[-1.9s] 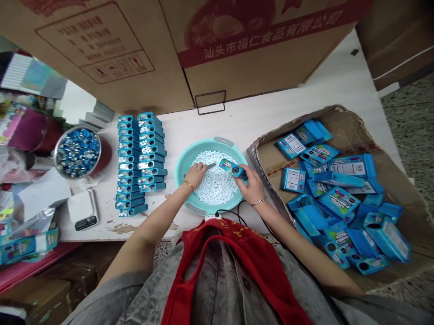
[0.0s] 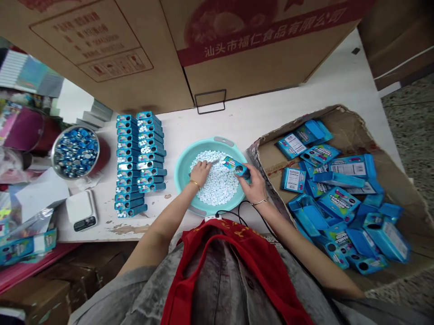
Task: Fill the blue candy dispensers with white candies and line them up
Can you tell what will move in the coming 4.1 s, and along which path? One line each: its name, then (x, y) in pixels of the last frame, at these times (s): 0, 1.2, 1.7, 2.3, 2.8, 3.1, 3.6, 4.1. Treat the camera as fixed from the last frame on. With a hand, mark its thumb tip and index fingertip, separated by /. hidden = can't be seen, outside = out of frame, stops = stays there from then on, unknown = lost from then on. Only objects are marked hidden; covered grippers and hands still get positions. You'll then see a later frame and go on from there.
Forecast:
small metal scoop: (213, 163) (221, 174) (228, 183) (150, 207) (143, 196) (172, 189) (220, 174) (222, 194)
blue candy dispenser: (235, 167) (229, 177) (222, 186) (155, 212) (152, 193) (155, 188) stops
blue candy dispenser: (338, 180) (338, 180) (338, 180) (327, 171) (249, 180) (243, 220) (229, 222) (260, 193)
left hand: (206, 170)/(211, 166) (213, 185)/(222, 175) (219, 193)/(222, 180) (151, 221)/(148, 215) (147, 201)/(138, 191) (168, 194)/(168, 188) (212, 179)/(218, 177) (219, 200)/(227, 191)
right hand: (238, 176)/(241, 165) (232, 184)/(229, 174) (227, 193)/(226, 180) (319, 169)/(334, 177) (257, 178)/(253, 174) (243, 210)/(234, 203) (245, 224)/(229, 216) (262, 197)/(262, 188)

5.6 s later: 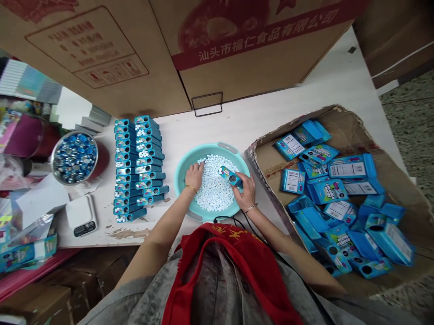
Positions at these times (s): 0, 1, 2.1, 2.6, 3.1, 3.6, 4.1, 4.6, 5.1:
small metal scoop: (201, 162) (207, 184) (216, 180) (209, 186) (218, 175) (209, 167) (216, 190) (209, 182) (210, 180)
blue candy dispenser: (231, 178) (233, 176) (228, 170) (231, 170) (227, 180) (231, 171) (234, 167) (227, 178) (222, 186)
left hand: (199, 171)/(203, 164) (199, 190)/(206, 181) (208, 186)/(216, 181) (201, 192)/(207, 184) (207, 185)/(222, 175) (200, 173)/(206, 171) (212, 195)/(218, 188) (200, 190)/(208, 182) (203, 194)/(202, 181)
right hand: (234, 184)/(234, 174) (237, 182)/(237, 171) (232, 178)/(233, 168) (232, 177)/(236, 167) (228, 184)/(225, 175) (233, 177)/(234, 167) (234, 175)/(241, 166) (231, 184)/(229, 174) (221, 190)/(223, 180)

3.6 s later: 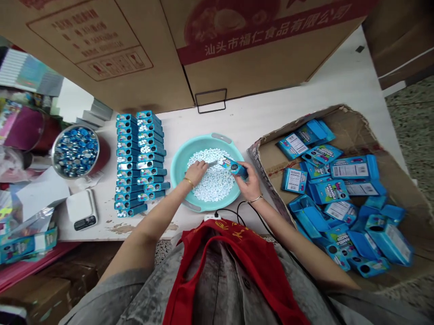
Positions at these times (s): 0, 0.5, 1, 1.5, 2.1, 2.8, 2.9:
small metal scoop: (212, 164) (218, 188) (212, 178) (213, 177) (152, 214) (178, 194) (194, 187)
blue candy dispenser: (235, 168) (238, 164) (229, 175) (224, 182) (161, 221) (153, 202) (153, 202)
left hand: (202, 170)/(208, 168) (214, 193)/(219, 186) (203, 186)/(211, 179) (206, 190)/(205, 178) (161, 228)/(155, 218) (173, 206)/(168, 198) (196, 198)/(192, 193)
right hand: (236, 175)/(238, 165) (237, 173)/(244, 164) (234, 181)/(232, 172) (223, 187)/(226, 177) (207, 216)/(207, 201) (287, 180)/(284, 180) (270, 181)/(266, 184)

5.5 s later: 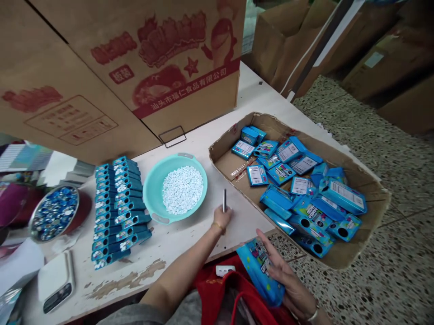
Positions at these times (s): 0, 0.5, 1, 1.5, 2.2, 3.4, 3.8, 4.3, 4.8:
small metal scoop: (224, 200) (163, 193) (147, 204) (155, 216) (184, 186) (199, 189) (197, 200) (179, 187) (185, 186)
blue candy dispenser: (261, 271) (225, 231) (219, 213) (215, 208) (218, 209) (215, 208) (215, 207) (206, 187) (200, 189)
turquoise basin of white candies: (176, 188) (173, 191) (176, 184) (177, 193) (190, 195) stops
left hand: (233, 214)/(229, 217) (171, 201)/(166, 203) (162, 207)/(155, 206) (167, 220)/(159, 223) (179, 192)/(184, 189) (193, 200)/(199, 197) (194, 205)/(201, 197) (172, 191)/(180, 186) (178, 195)/(186, 186)
right hand: (267, 264)/(258, 232) (228, 223)/(226, 212) (219, 202)/(217, 201) (214, 197)/(213, 196) (216, 198)/(216, 198) (215, 197)/(219, 197) (215, 199)/(218, 196) (204, 194)/(209, 184) (201, 193)/(196, 186)

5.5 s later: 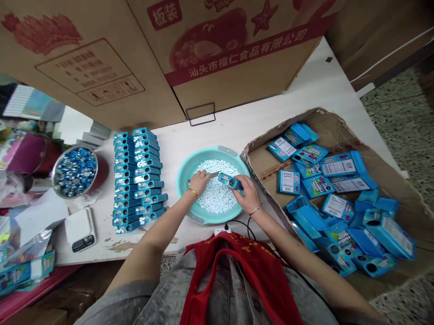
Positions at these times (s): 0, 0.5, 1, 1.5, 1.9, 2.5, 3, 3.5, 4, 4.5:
small metal scoop: (213, 175) (222, 197) (219, 186) (211, 171) (225, 197) (217, 184) (209, 168) (221, 187) (218, 197) (221, 184)
blue candy dispenser: (230, 181) (236, 177) (227, 188) (233, 179) (238, 175) (228, 182) (231, 180) (236, 175) (237, 174) (224, 183)
left hand: (206, 180)/(209, 179) (212, 204)/(219, 199) (210, 192)/(218, 187) (201, 176)/(206, 172) (218, 204)/(228, 198) (205, 190)/(214, 185) (198, 175)/(205, 171) (214, 200)/(222, 194) (210, 205)/(217, 195) (206, 194)/(214, 189)
right hand: (233, 187)/(232, 179) (235, 183)/(240, 174) (231, 193)/(226, 184) (234, 185)/(236, 177) (235, 182)/(242, 172) (232, 188)/(229, 179) (235, 186)/(233, 176) (234, 182)/(240, 173) (234, 180)/(241, 171) (230, 190)/(225, 181)

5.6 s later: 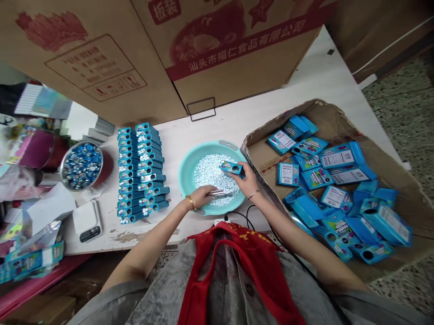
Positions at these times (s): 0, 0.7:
small metal scoop: (217, 192) (210, 178)
blue candy dispenser: (233, 170) (216, 188)
left hand: (213, 198)/(218, 193) (211, 194)/(209, 175)
right hand: (230, 174)/(235, 166) (219, 192)/(220, 183)

